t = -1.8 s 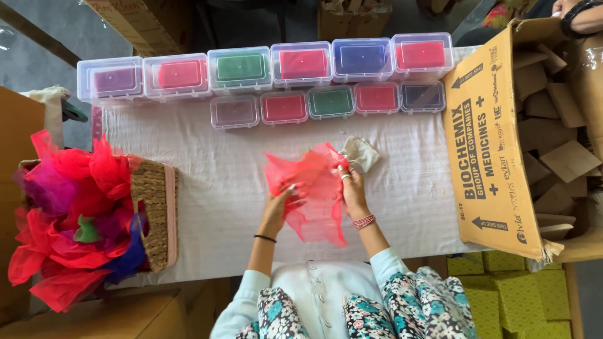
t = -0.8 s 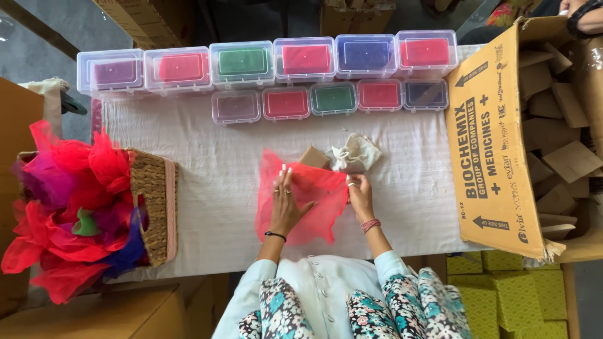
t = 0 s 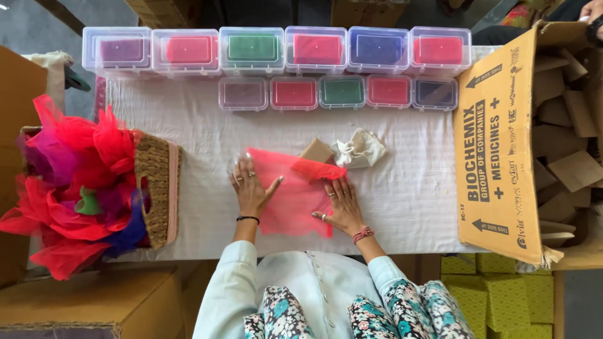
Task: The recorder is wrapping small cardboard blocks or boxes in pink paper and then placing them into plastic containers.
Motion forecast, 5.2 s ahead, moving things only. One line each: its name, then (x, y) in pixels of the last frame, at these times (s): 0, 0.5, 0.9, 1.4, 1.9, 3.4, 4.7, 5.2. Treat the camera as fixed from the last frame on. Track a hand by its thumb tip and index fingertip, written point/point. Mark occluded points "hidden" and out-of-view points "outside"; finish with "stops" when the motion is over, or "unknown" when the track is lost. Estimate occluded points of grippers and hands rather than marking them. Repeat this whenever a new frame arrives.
pink-red mesh wrapping sheet: (297, 194) (292, 195) (303, 190) (305, 190) (303, 193) (290, 201) (302, 178) (302, 178)
small brown cardboard block: (316, 154) (316, 154) (316, 154) (316, 154) (316, 154) (334, 174) (302, 175) (304, 177)
left hand: (283, 180)/(251, 155) (271, 211)/(251, 186) (309, 205)/(294, 180) (297, 205)/(276, 182) (306, 208)/(297, 188) (294, 175)/(293, 174) (288, 182)/(280, 170) (289, 187)/(285, 177)
right hand: (313, 215)/(325, 179) (319, 217)/(327, 182) (319, 207)/(324, 191) (330, 197)/(332, 189) (337, 180)/(341, 161) (335, 195)/(344, 160) (310, 192)/(316, 158) (314, 193)/(320, 167)

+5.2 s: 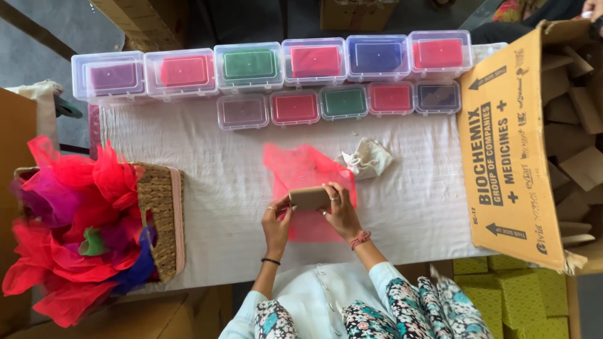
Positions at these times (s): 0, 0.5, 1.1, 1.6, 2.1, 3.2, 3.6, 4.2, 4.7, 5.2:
pink-red mesh wrapping sheet: (309, 191) (309, 191) (309, 191) (298, 201) (304, 196) (305, 198) (305, 186) (304, 185) (297, 185) (294, 181)
left hand: (293, 207)/(288, 196) (291, 206)/(287, 193) (262, 195)/(247, 191) (251, 170)/(245, 171) (288, 208)/(276, 193) (277, 246)/(283, 236) (271, 216)/(272, 213) (280, 182)/(276, 175) (311, 210)/(311, 182) (309, 213)/(309, 184)
right hand: (319, 210)/(324, 185) (319, 212)/(319, 182) (313, 185)/(321, 159) (340, 157)/(338, 154) (322, 195)/(325, 180) (349, 241)/(341, 228) (350, 206)/(346, 202) (337, 176)/(341, 175) (324, 175)/(330, 152) (314, 157)/(308, 151)

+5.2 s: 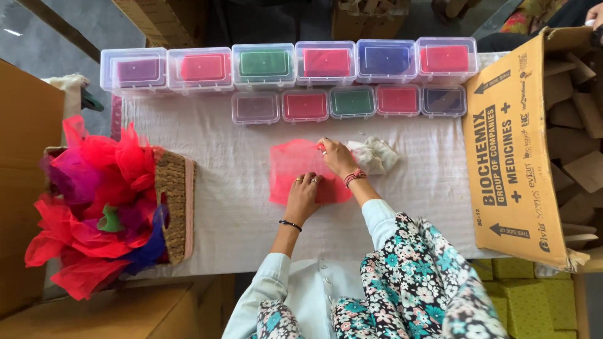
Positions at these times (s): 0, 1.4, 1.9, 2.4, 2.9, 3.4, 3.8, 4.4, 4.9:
pink-red mesh wrapping sheet: (306, 172) (319, 192) (319, 193) (317, 194) (316, 194) (328, 199) (321, 191) (326, 195) (322, 203)
small brown cardboard block: (318, 190) (319, 196) (319, 197) (319, 198) (317, 197) (328, 201) (324, 194) (327, 196) (323, 203)
left hand: (319, 204)/(321, 176) (309, 206)/(314, 199) (315, 211)/(316, 201) (307, 194)/(311, 182) (312, 210)/(312, 186) (317, 203)/(321, 197) (314, 182)/(317, 179) (318, 197)/(317, 184) (310, 201)/(313, 192)
right hand: (326, 150)/(321, 144) (326, 209)/(322, 193) (324, 208)/(323, 194) (325, 209)/(324, 190) (325, 210)/(324, 190) (332, 207)/(332, 197) (331, 193)/(332, 183) (336, 188)/(332, 182) (340, 217)/(337, 195)

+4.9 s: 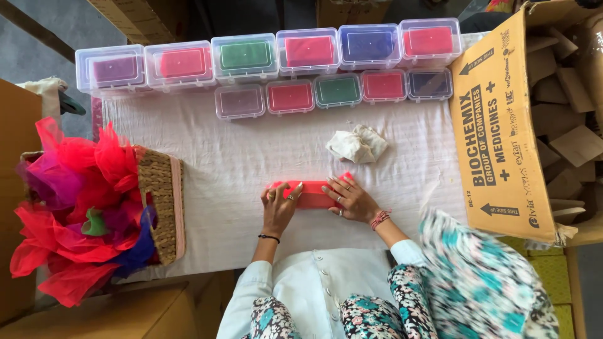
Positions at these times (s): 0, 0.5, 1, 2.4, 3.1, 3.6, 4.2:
left hand: (297, 194)/(300, 184) (294, 196)/(298, 186) (295, 198)/(300, 186) (294, 177)/(300, 173) (308, 191)/(309, 176) (319, 201)/(311, 174) (318, 195)/(310, 176)
right hand: (328, 209)/(324, 186) (329, 211)/(323, 188) (326, 216)/(325, 193) (311, 211)/(316, 191) (310, 210)/(316, 192) (339, 211)/(334, 196) (365, 217)/(364, 211)

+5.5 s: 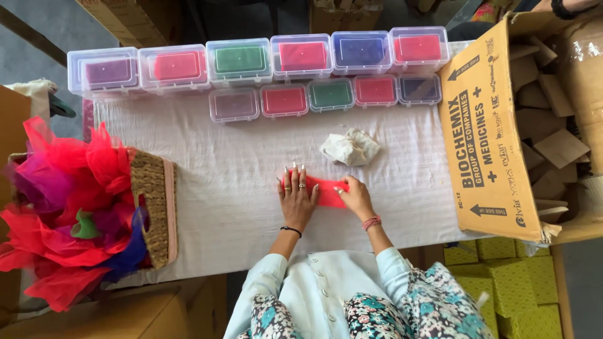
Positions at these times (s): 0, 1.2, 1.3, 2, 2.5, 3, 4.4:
pink-red mesh wrapping sheet: (318, 192) (317, 191) (314, 191) (308, 185) (307, 187) (305, 187) (307, 182)
left hand: (317, 186)/(302, 169) (317, 185)/(303, 168) (317, 186)/(302, 168) (313, 186)/(302, 168) (311, 190)/(302, 168) (308, 199)/(295, 166) (301, 190)/(301, 187)
right hand: (335, 187)/(342, 181) (335, 197)/(339, 190) (335, 197)/(337, 193) (318, 189)/(315, 183) (316, 188)/(314, 183) (311, 184)/(310, 179) (307, 202)/(306, 187)

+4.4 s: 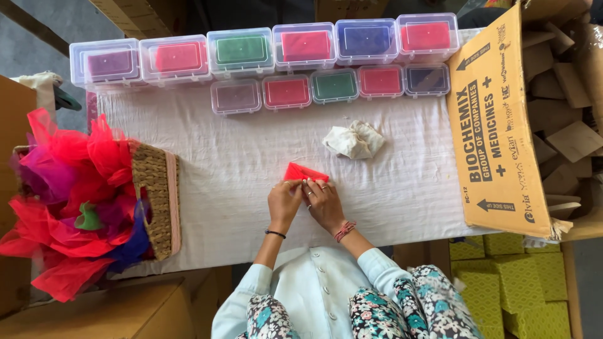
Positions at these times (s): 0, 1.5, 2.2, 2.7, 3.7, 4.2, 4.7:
pink-red mesh wrapping sheet: (306, 177) (308, 155) (299, 157) stops
small brown cardboard block: (306, 177) (308, 155) (299, 157) stops
white wiping cloth: (353, 140) (353, 140) (370, 185) (370, 187) (361, 204) (360, 216) (307, 206)
clear plastic container: hidden hidden hidden hidden outside outside (289, 207)
left hand: (300, 185)/(301, 182) (286, 173)/(264, 158) (288, 208)/(278, 190) (266, 276)/(247, 269) outside outside (288, 211)/(297, 195)
right hand: (307, 197)/(305, 182) (315, 153)/(316, 142) (366, 205)/(360, 186) (367, 204)/(365, 186) (361, 214)/(362, 197) (359, 224)/(362, 206) (313, 225)/(302, 204)

